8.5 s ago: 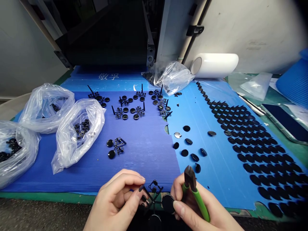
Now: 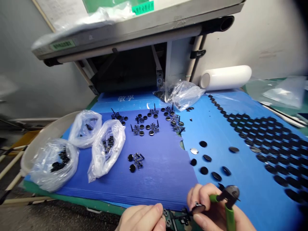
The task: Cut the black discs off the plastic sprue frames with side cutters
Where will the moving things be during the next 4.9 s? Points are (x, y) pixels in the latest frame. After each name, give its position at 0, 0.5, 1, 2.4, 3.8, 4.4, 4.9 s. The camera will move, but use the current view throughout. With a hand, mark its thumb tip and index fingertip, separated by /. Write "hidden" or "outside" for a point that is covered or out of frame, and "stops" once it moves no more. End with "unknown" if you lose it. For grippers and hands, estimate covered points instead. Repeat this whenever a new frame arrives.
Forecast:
green-handled side cutters: (230, 204) (211, 189) (198, 178) (208, 184) (207, 182) (211, 178) (200, 187)
black plastic sprue frame: (177, 218) (173, 200) (170, 185) (180, 202) (181, 202) (175, 169) (176, 169)
glossy black disc: hidden hidden (180, 202) (192, 220) (188, 223) (167, 175) (166, 178)
glossy black disc: (198, 209) (188, 190) (181, 176) (193, 194) (193, 201) (183, 184) (183, 187)

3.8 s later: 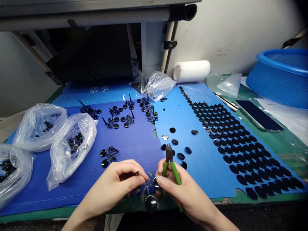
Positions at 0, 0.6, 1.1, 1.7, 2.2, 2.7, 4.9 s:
green-handled side cutters: (170, 163) (174, 159) (165, 168) (156, 179) (149, 169) (187, 175) hidden
black plastic sprue frame: (147, 186) (145, 156) (145, 156) (144, 156) (143, 150) (150, 141) (150, 161)
glossy black disc: (151, 204) (137, 164) (135, 166) (133, 169) (134, 164) hidden (172, 166)
glossy black disc: (157, 182) (151, 169) (149, 172) (146, 177) hidden hidden (131, 178)
left hand: (146, 174)/(150, 174) (140, 166)/(135, 157) unknown
right hand: (158, 173)/(161, 172) (156, 162)/(159, 164) unknown

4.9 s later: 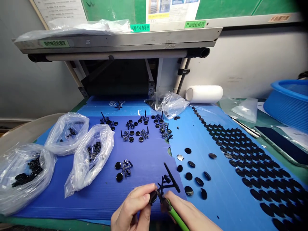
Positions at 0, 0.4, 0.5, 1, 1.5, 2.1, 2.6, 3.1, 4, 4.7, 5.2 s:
green-handled side cutters: hidden (167, 208) (164, 205) (164, 191) (227, 213) outside outside outside outside outside outside
black plastic sprue frame: (167, 182) (161, 180) (157, 177) (169, 156) stops
glossy black disc: (153, 197) (144, 194) (142, 192) (135, 184) (175, 187) (257, 217) (263, 227) (256, 225) (224, 215) (229, 220) (230, 221)
left hand: (148, 202)/(150, 199) (142, 198)/(143, 199) (141, 195)/(139, 196) (140, 184)/(135, 186) (182, 188)/(171, 191) (271, 219)/(252, 223) (265, 222)/outside (262, 220)/outside (230, 205)/(220, 207) (238, 212)/(226, 213) (241, 215)/(228, 215)

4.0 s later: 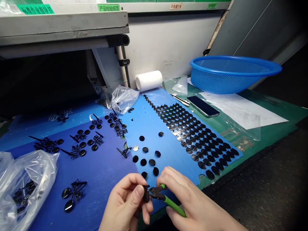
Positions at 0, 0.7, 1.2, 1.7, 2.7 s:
green-handled side cutters: (165, 196) (166, 198) (169, 201) (183, 182) (178, 156)
glossy black disc: (145, 194) (149, 196) (151, 196) (152, 190) (169, 163)
left hand: (148, 183)/(147, 186) (153, 185)/(151, 188) (156, 186)/(153, 189) (157, 181)/(154, 184) (126, 151)/(129, 151)
right hand: (176, 209)/(160, 197) (184, 211)/(165, 197) (191, 215)/(172, 206) (182, 196)/(176, 191) (172, 158)/(175, 162)

